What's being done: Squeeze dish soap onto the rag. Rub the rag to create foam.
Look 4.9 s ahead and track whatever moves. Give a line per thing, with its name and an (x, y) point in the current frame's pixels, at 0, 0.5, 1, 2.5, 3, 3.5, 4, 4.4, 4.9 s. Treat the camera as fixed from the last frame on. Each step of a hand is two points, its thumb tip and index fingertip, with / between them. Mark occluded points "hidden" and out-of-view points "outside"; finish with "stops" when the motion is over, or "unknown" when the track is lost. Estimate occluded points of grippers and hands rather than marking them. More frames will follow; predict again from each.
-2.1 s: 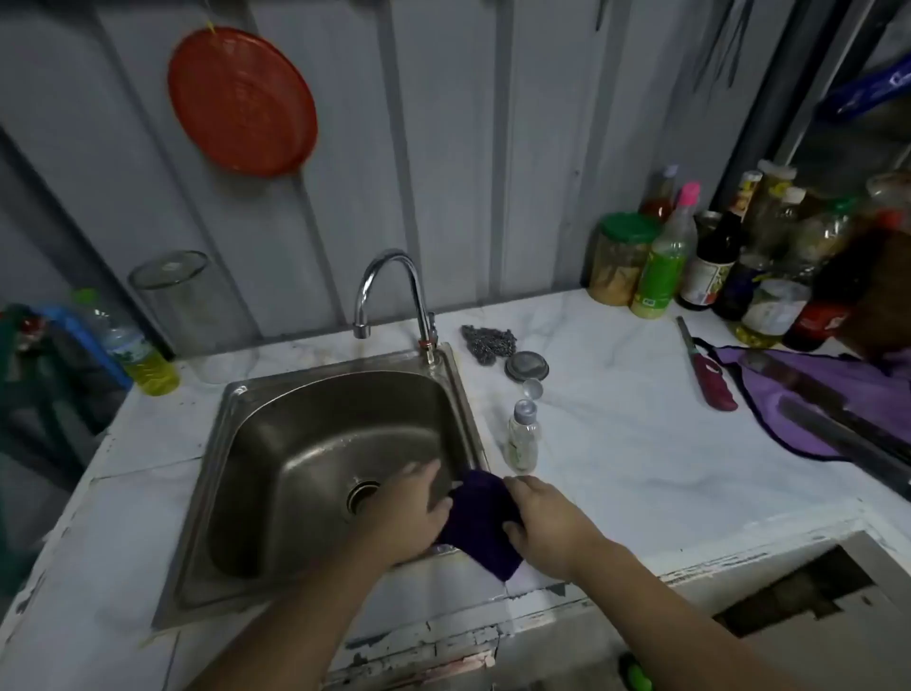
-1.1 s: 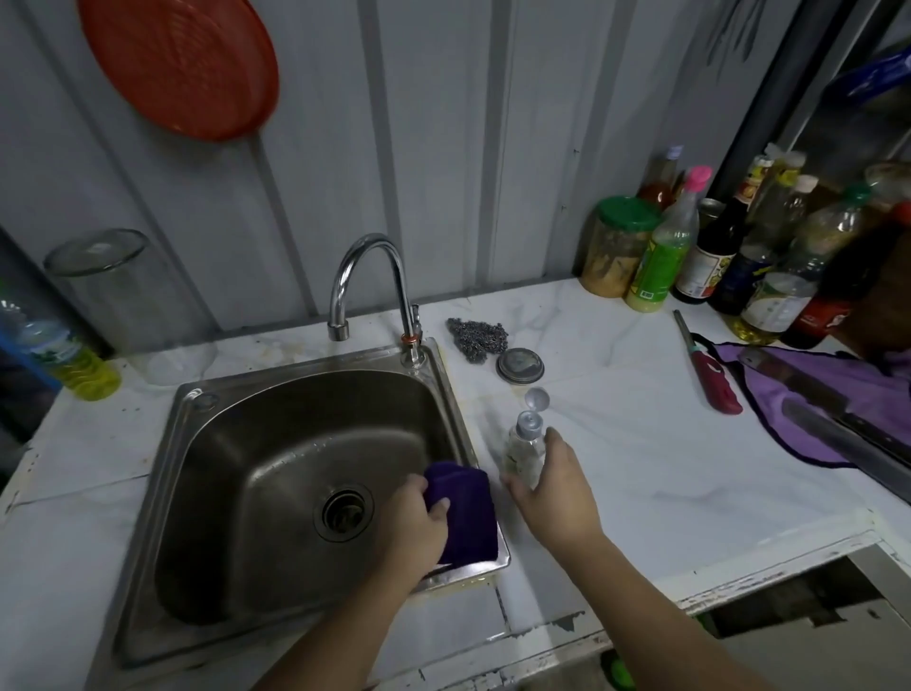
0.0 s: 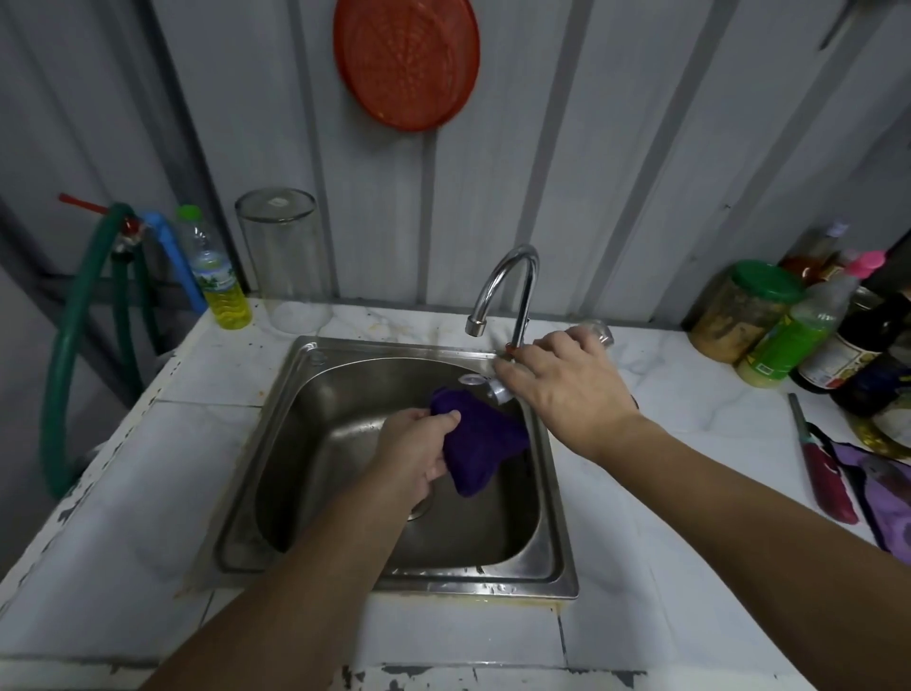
purple rag: (477, 439) (478, 436) (480, 438) (476, 438) (483, 446) (493, 444) (463, 440) (454, 438) (420, 419)
small clear flip-cap dish soap bottle: (548, 365) (551, 359) (549, 359) (568, 400) (606, 475) stops
left hand: (460, 419)/(451, 414) (457, 415)/(450, 411) (460, 417)/(453, 413) (459, 418)/(451, 412) (469, 424)/(463, 413) (475, 423)/(469, 416) (460, 422)/(456, 417) (453, 416)/(459, 420) (419, 403)/(435, 418)
right hand: (539, 390)/(506, 359) (542, 376)/(516, 354) (531, 370)/(515, 358) (558, 404)/(576, 378) (594, 465)/(621, 464) (600, 491)/(642, 453) (480, 398)/(494, 411) (467, 393)/(465, 391) (397, 423)/(431, 448)

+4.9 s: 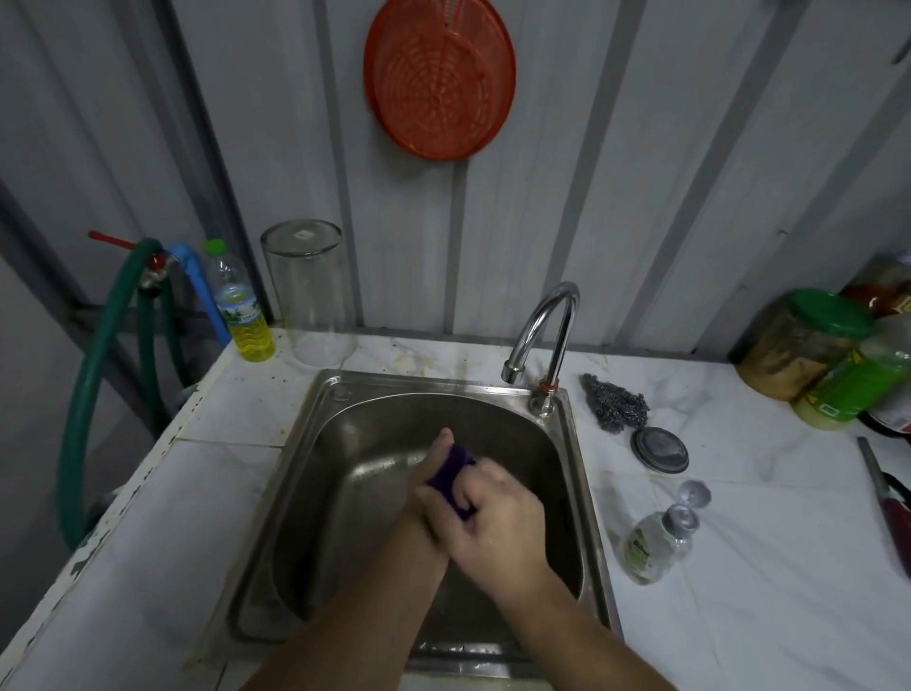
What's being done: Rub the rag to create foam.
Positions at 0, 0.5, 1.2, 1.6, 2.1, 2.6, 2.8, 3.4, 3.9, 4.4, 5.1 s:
purple rag: (453, 477) (452, 448) (485, 483) (494, 485) (492, 465) (486, 480) (447, 473) (477, 477) (474, 465) (464, 453) (486, 468)
left hand: (450, 454)/(469, 475) (459, 444)/(474, 458) (479, 438)/(496, 455) (485, 431)/(508, 447) (473, 438)/(486, 453) (480, 435)/(490, 446) (451, 449)/(471, 466) (489, 435)/(506, 450) (462, 414)/(465, 444) (463, 422)/(475, 446) (491, 427)/(513, 442)
right hand: (428, 487)/(467, 517) (467, 428)/(472, 470) (508, 430)/(499, 470) (511, 421)/(499, 452) (513, 416)/(503, 446) (516, 428)/(500, 465) (470, 441)/(462, 480) (498, 414)/(494, 445) (450, 453)/(452, 483) (460, 428)/(454, 476) (507, 395)/(501, 442)

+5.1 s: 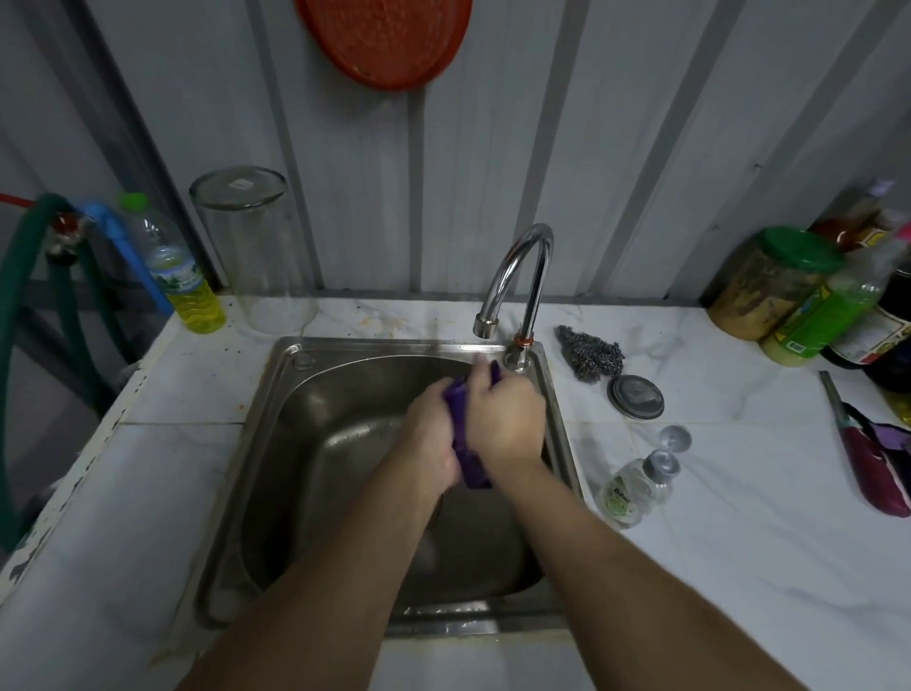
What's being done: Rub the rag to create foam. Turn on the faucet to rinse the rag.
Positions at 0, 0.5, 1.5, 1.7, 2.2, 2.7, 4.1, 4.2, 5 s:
purple rag: (461, 427) (459, 438) (467, 416) (472, 411) (465, 438) (470, 444) (471, 435) (470, 409) (487, 448)
left hand: (465, 385)/(489, 399) (464, 391)/(480, 405) (454, 374)/(458, 397) (455, 388)/(455, 389) (454, 376)/(475, 393) (462, 376)/(475, 391) (450, 361)/(483, 386) (454, 376)/(485, 392) (508, 397)/(515, 411)
right hand: (481, 350)/(476, 400) (480, 360)/(476, 408) (500, 371)/(472, 375) (506, 376)/(489, 371) (476, 360)/(470, 394) (501, 373)/(484, 404) (479, 383)/(480, 398) (440, 398)/(456, 431) (521, 366)/(498, 384)

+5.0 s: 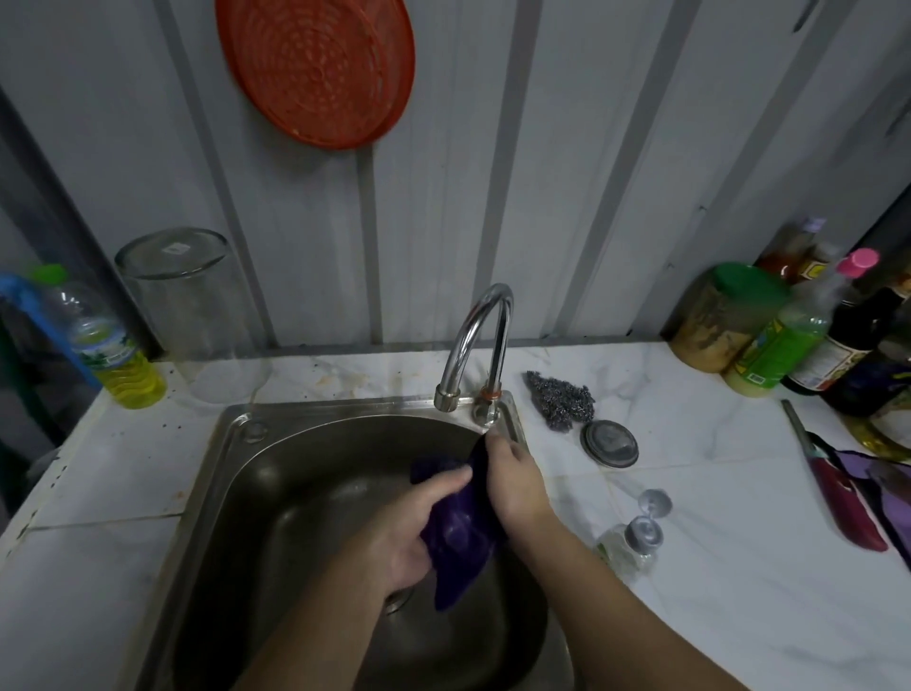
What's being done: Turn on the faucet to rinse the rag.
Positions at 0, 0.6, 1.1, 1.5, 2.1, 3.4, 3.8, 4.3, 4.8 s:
purple rag: (458, 530) (460, 478) (464, 446) (466, 444) (456, 459) (443, 468) (438, 467) (434, 478) (445, 471)
left hand: (478, 473)/(487, 484) (449, 434)/(461, 445) (449, 401)/(460, 412) (440, 389)/(460, 403) (431, 402)/(457, 413) (388, 444)/(426, 457) (409, 434)/(419, 449) (375, 433)/(429, 442) (410, 432)/(419, 455)
right hand: (489, 432)/(467, 451) (581, 370)/(543, 347) (534, 378)/(485, 346) (532, 380)/(488, 353) (555, 380)/(524, 342) (446, 448)/(451, 431) (431, 435)/(429, 437) (426, 461)/(427, 446) (450, 431)/(447, 436)

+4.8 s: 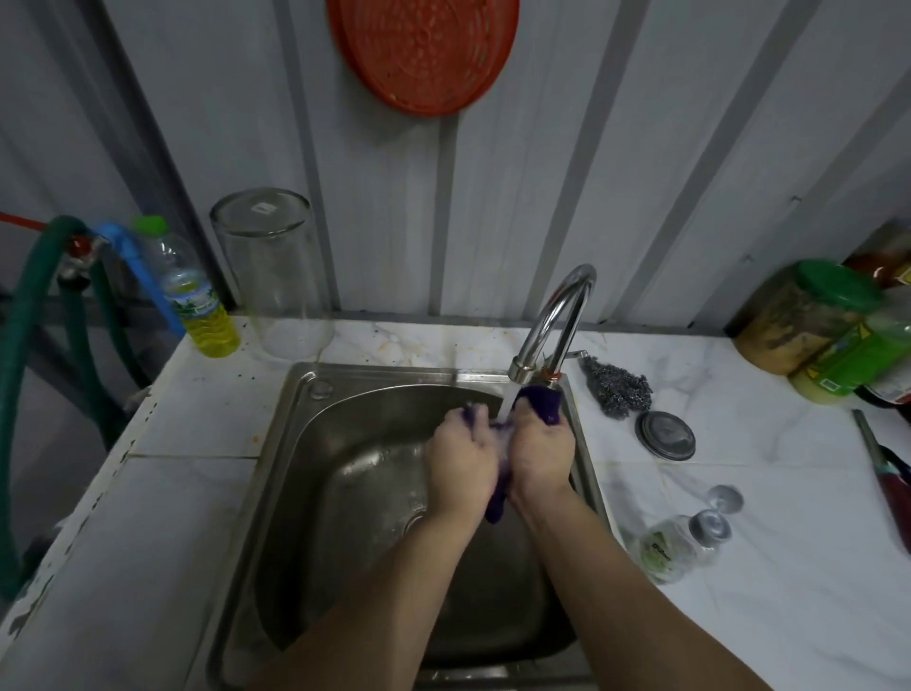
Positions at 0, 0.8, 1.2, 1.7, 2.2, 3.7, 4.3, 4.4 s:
purple rag: (508, 445) (499, 437) (506, 415) (506, 440) (515, 411) (506, 433) (516, 433) (516, 436)
left hand: (478, 405)/(485, 427) (528, 491)/(523, 475) (512, 469)/(499, 444) (544, 474)/(529, 474) (519, 475)/(506, 468) (476, 354)/(530, 390) (488, 398)/(492, 424) (488, 393)/(495, 426)
right hand: (514, 407)/(512, 411) (492, 392)/(493, 390) (490, 389)/(493, 401) (512, 397)/(496, 388) (484, 401)/(490, 413) (539, 392)/(521, 383) (511, 391)/(507, 414) (517, 396)/(506, 416)

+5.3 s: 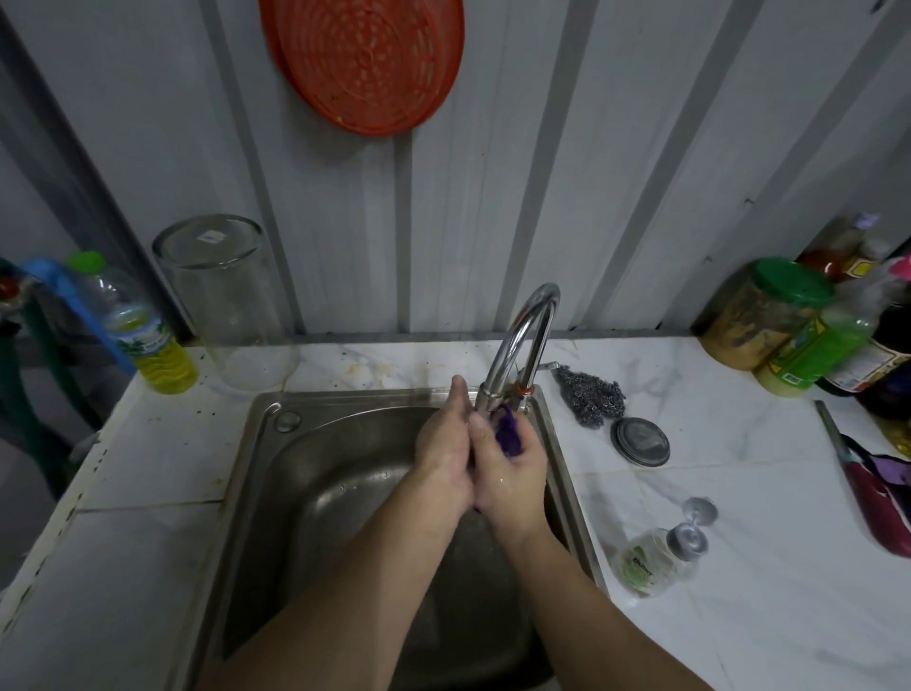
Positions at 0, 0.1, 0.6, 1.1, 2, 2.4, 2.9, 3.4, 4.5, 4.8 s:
purple rag: (505, 435) (516, 427) (469, 456) (478, 446) (478, 444) (476, 470) (481, 462) (465, 444) (466, 454) (472, 451)
left hand: (468, 380)/(501, 405) (473, 385)/(492, 403) (450, 408)/(462, 417) (470, 436)/(493, 430) (490, 475)/(464, 439) (497, 476)/(493, 474) (486, 493)/(474, 481) (444, 399)/(449, 406) (456, 423)/(467, 405) (501, 491)/(495, 484)
right hand: (469, 421)/(471, 412) (491, 410)/(483, 414) (475, 406)/(465, 415) (484, 428)/(480, 396) (460, 417)/(466, 417) (480, 423)/(469, 415) (492, 410)/(478, 422) (475, 422)/(475, 410) (471, 420)/(467, 423) (468, 421)/(461, 411)

